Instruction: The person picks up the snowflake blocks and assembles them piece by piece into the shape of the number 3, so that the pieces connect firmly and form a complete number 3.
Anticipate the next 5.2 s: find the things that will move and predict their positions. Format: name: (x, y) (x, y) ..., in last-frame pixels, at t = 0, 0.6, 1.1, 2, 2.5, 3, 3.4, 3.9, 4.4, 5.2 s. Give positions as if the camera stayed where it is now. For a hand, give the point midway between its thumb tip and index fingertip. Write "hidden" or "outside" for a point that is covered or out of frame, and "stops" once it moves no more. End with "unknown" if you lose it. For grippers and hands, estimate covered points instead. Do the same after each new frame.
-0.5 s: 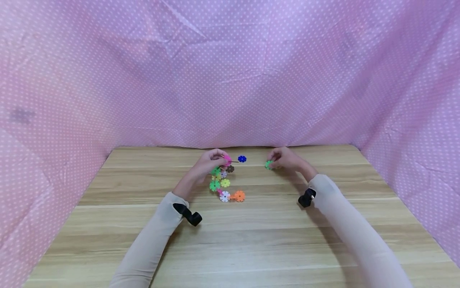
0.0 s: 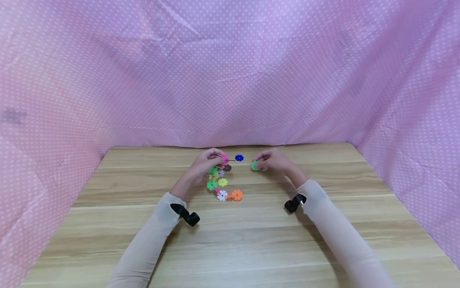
green snowflake block: (255, 166) (240, 159) stops
right hand: (253, 165) (240, 158) stops

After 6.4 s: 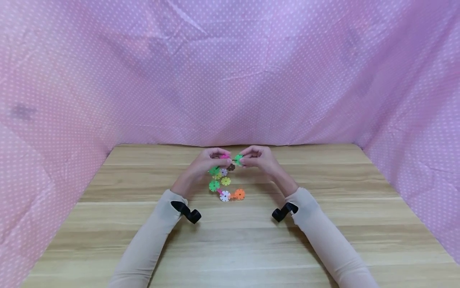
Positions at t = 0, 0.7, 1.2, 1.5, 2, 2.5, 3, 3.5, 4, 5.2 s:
multicolored chain of snowflake blocks: (214, 170) (205, 172) (204, 173) (204, 173) (205, 174) (210, 176) stops
green snowflake block: (239, 160) (227, 159) (228, 161) (227, 161) (229, 161) (232, 161) stops
yellow snowflake block: (226, 182) (226, 182) (224, 182) (228, 184) (238, 181) (243, 168) (243, 158) stops
right hand: (239, 158) (229, 177) (222, 183) (225, 185) (235, 183) (240, 168) (242, 157) stops

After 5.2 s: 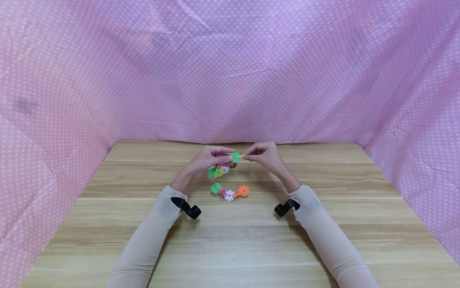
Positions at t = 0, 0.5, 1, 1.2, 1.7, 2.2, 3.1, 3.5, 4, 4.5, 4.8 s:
blue snowflake block: (244, 155) (244, 155) (244, 155) (244, 155) (244, 155) (244, 155) (244, 155) (244, 155) (244, 156) (249, 163) (248, 165)
right hand: (242, 156) (242, 157) (242, 157) (240, 158) (240, 158) (238, 158) (245, 153) (243, 155) (242, 158) (247, 164) (247, 164)

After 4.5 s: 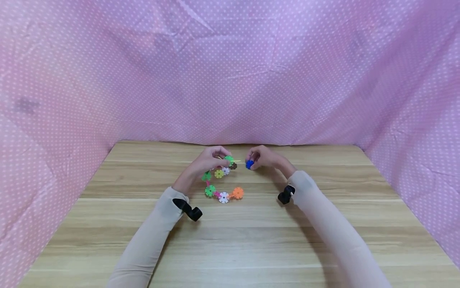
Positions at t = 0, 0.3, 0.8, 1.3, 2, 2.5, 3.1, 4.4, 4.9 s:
right hand: (248, 165) (247, 165) (244, 158) (244, 158) (243, 158) (243, 158) (242, 157) (243, 165) (241, 168)

